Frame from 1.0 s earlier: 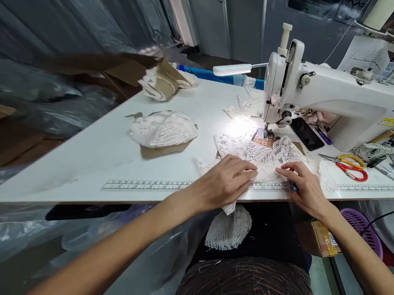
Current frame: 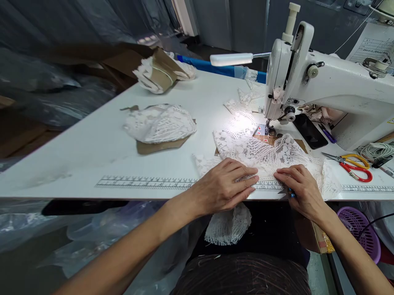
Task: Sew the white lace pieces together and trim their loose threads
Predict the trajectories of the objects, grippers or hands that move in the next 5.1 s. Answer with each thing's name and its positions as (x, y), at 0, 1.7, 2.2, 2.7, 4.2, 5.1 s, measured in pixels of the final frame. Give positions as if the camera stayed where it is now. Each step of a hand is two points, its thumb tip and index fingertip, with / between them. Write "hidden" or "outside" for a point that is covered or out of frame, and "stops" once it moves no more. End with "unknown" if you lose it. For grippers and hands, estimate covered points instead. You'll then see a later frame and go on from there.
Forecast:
blue and black thread snips: (289, 192) (346, 155) stops
white lace piece: (277, 166) (313, 173) (324, 170) (287, 154) stops
white lace piece: hidden hidden hidden (270, 254) (241, 270) (241, 244)
right hand: (293, 190)/(271, 175) (338, 162)/(332, 161) (343, 150)/(340, 159) (330, 168)/(333, 171) (251, 255)/(245, 269) (249, 251)/(247, 249)

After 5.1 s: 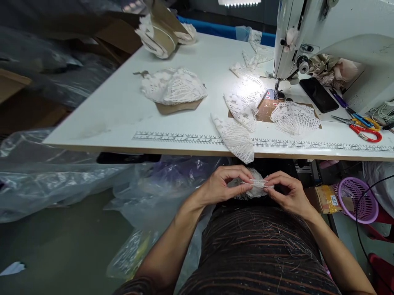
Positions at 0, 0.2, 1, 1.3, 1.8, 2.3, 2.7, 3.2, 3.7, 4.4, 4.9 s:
white lace piece: (257, 186) (257, 187) (288, 190) (283, 181) (278, 128) (276, 126) (276, 127) (277, 128) (276, 129) (268, 129) (270, 160)
left hand: (253, 186)/(252, 187) (254, 184)/(251, 186) (275, 184)/(283, 168) (276, 174)/(272, 179) (268, 115)/(268, 125) (262, 135)/(269, 134) (262, 135)/(268, 136) (262, 137)/(268, 138) (262, 138)/(268, 139) (266, 122)/(265, 129) (282, 120)/(280, 126)
right hand: (264, 189)/(261, 190) (264, 188)/(263, 188) (291, 183)/(288, 180) (290, 173)/(288, 171) (294, 130)/(280, 132) (293, 140)/(280, 134) (293, 140)/(282, 133) (293, 139)/(280, 133) (293, 140)/(280, 135) (275, 138)/(268, 138) (283, 147)/(275, 167)

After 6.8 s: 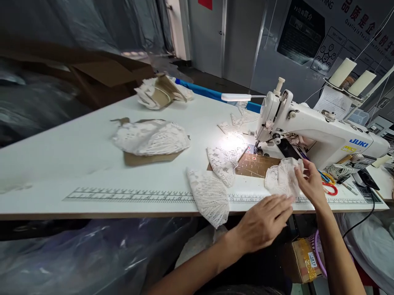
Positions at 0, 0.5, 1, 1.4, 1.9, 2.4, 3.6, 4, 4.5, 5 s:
blue and black thread snips: (324, 177) hidden hidden hidden (256, 251) (248, 263) (226, 262) (217, 268) (217, 265) (240, 238)
white lace piece: (209, 197) (209, 197) (206, 225) (213, 269) (211, 268) (231, 267) outside outside outside outside
chain of white lace pieces: (223, 162) (223, 162) (219, 173) (217, 198) (216, 199) (228, 198) stops
left hand: (286, 224)/(293, 211) (197, 234)/(204, 236) (213, 251)/(198, 280) (223, 286)/outside (233, 285)/outside (234, 252)/(237, 242) (218, 267)/(224, 264) (217, 265)/(221, 264) (217, 264)/(215, 272) (219, 263)/(219, 267)
right hand: (293, 166)/(297, 159) (311, 178)/(307, 172) (316, 174)/(313, 170) (317, 170)/(316, 174) (246, 246)/(253, 246) (230, 278)/(239, 270) (232, 250)/(229, 275) (223, 253)/(231, 274) (219, 255)/(226, 274) (224, 236)/(229, 235)

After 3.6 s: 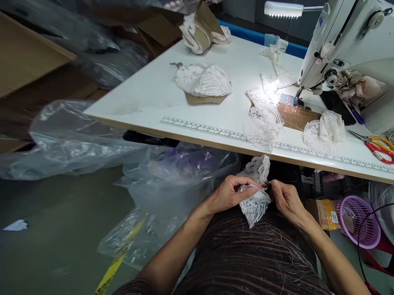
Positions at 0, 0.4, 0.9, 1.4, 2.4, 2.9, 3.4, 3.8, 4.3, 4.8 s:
blue and black thread snips: (268, 184) (262, 185) (261, 184) (278, 172) (284, 179) (277, 180) (281, 184) (302, 183) (292, 179) (282, 189)
white lace piece: (254, 201) (252, 201) (251, 201) (256, 196) (271, 193) (266, 192) (264, 194) (285, 189) (279, 180) (268, 196)
left hand: (259, 189)/(262, 190) (258, 187)/(260, 189) (258, 187)/(256, 192) (260, 186)/(259, 190) (274, 185)/(276, 185) (272, 184)/(271, 187) (272, 184)/(266, 189) (261, 193)/(262, 184) (265, 208)/(266, 204) (268, 192)/(268, 187)
right hand: (270, 181)/(266, 198) (263, 181)/(268, 198) (260, 182)/(264, 196) (263, 170)/(266, 172) (291, 175)/(280, 191) (277, 173)/(277, 187) (267, 183)/(271, 186) (291, 183)/(291, 189) (279, 179)/(280, 180) (268, 191)/(273, 187)

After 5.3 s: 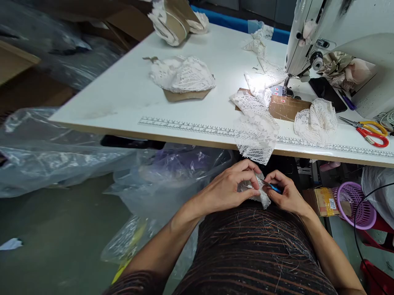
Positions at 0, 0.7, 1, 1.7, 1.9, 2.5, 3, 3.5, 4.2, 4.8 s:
blue and black thread snips: (274, 188) (275, 192) (277, 193) (277, 193) (277, 190) (278, 182) (279, 183) (279, 186) (278, 186) (283, 188)
white lace piece: (260, 193) (255, 190) (255, 190) (256, 190) (258, 188) (258, 183) (258, 182) (259, 182) (259, 184) (260, 186)
left hand: (260, 189)/(257, 192) (260, 192)/(252, 187) (256, 193)/(252, 192) (257, 186)/(247, 184) (256, 184)/(252, 172) (252, 176)/(252, 168) (255, 177)/(253, 167) (255, 174)/(254, 170) (256, 180)/(253, 178) (255, 180)/(251, 178)
right hand: (263, 190)/(264, 186) (264, 193)/(264, 195) (266, 196)/(264, 196) (264, 193)/(266, 195) (264, 188)/(267, 189) (266, 184)/(265, 180) (267, 183)/(266, 178) (269, 184)/(270, 187) (266, 184)/(267, 184) (270, 186)/(272, 190)

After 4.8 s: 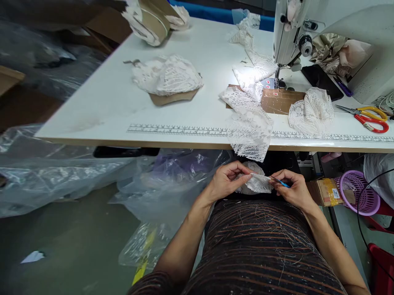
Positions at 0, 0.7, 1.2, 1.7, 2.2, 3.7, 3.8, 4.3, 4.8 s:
blue and black thread snips: (282, 183) (281, 180) (277, 176) (274, 175) (274, 176) (275, 175) (275, 175) (272, 171) (266, 176)
white lace piece: (259, 183) (257, 181) (253, 175) (251, 175) (250, 171) (249, 174) (250, 174) (250, 173) (244, 182)
left hand: (254, 177)/(249, 176) (255, 175)/(249, 168) (247, 167)/(242, 157) (245, 168)/(241, 159) (238, 167)/(233, 154) (245, 169)/(234, 171) (245, 168)/(234, 169) (245, 168)/(239, 158) (242, 177)/(238, 166)
right hand: (269, 182)/(271, 186) (270, 180)/(268, 178) (268, 175)/(263, 174) (266, 174)/(262, 175) (272, 174)/(261, 172) (265, 173)/(261, 172) (265, 173)/(261, 172) (260, 171)/(260, 169) (253, 182)/(258, 183)

